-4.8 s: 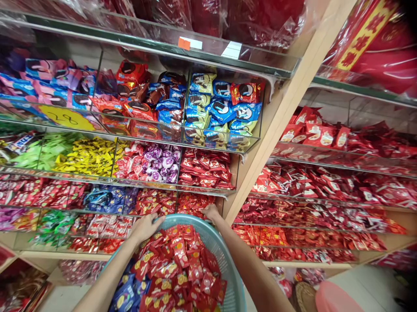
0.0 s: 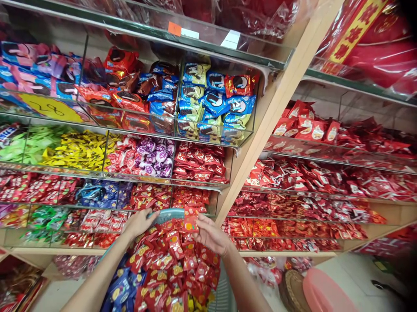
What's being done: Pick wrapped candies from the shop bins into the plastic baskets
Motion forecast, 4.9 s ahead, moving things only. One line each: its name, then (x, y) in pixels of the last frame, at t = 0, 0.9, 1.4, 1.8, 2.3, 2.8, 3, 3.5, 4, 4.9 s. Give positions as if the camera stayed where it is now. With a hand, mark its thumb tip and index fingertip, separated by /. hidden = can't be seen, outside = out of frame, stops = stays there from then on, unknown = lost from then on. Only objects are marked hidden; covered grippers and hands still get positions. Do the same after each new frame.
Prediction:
red wrapped candy: hidden hidden (193, 256) (202, 209) (200, 207) (195, 208) (196, 208) hidden hidden hidden
right hand: (196, 222)/(193, 218) (191, 241)/(191, 239) (187, 258)/(188, 261) (203, 208)/(201, 212) (197, 207)/(200, 208) (193, 208)/(198, 211) (194, 207)/(197, 211) (199, 194)/(202, 201) (207, 216)/(210, 222) (198, 241)/(193, 236)

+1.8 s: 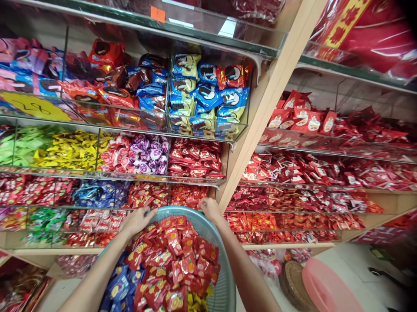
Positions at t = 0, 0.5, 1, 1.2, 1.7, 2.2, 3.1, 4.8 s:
light blue plastic basket of candies: (167, 270) (170, 266) (169, 267) (169, 268) (168, 268) (167, 270) (167, 271) (167, 253)
right hand: (201, 204)/(199, 209) (195, 204)/(198, 204) (191, 205)/(197, 207) (192, 204)/(196, 208) (197, 191)/(200, 197) (204, 212)/(207, 218) (196, 237)/(190, 233) unknown

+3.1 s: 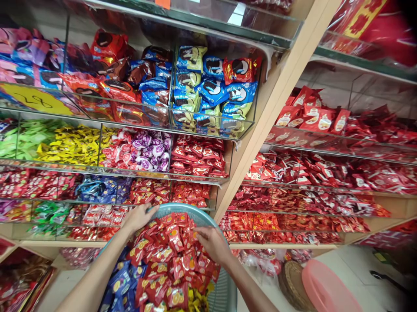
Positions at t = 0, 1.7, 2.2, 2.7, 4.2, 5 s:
light blue plastic basket of candies: (167, 268) (167, 250) (169, 252) (168, 255) (169, 261) (167, 262)

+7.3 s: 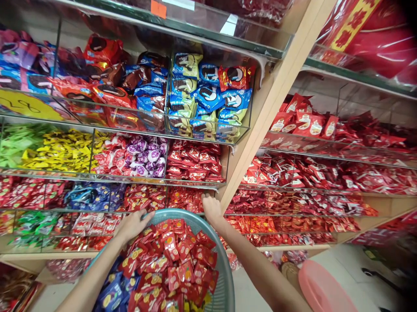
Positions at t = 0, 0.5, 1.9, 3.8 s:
right hand: (205, 203)/(202, 202) (212, 221)/(209, 217) (190, 262)/(185, 262) unknown

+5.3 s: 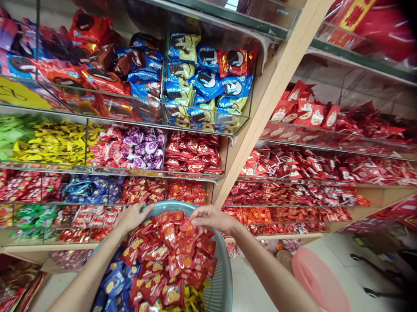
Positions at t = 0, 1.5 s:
right hand: (193, 223)/(191, 224) (213, 270)/(210, 273)

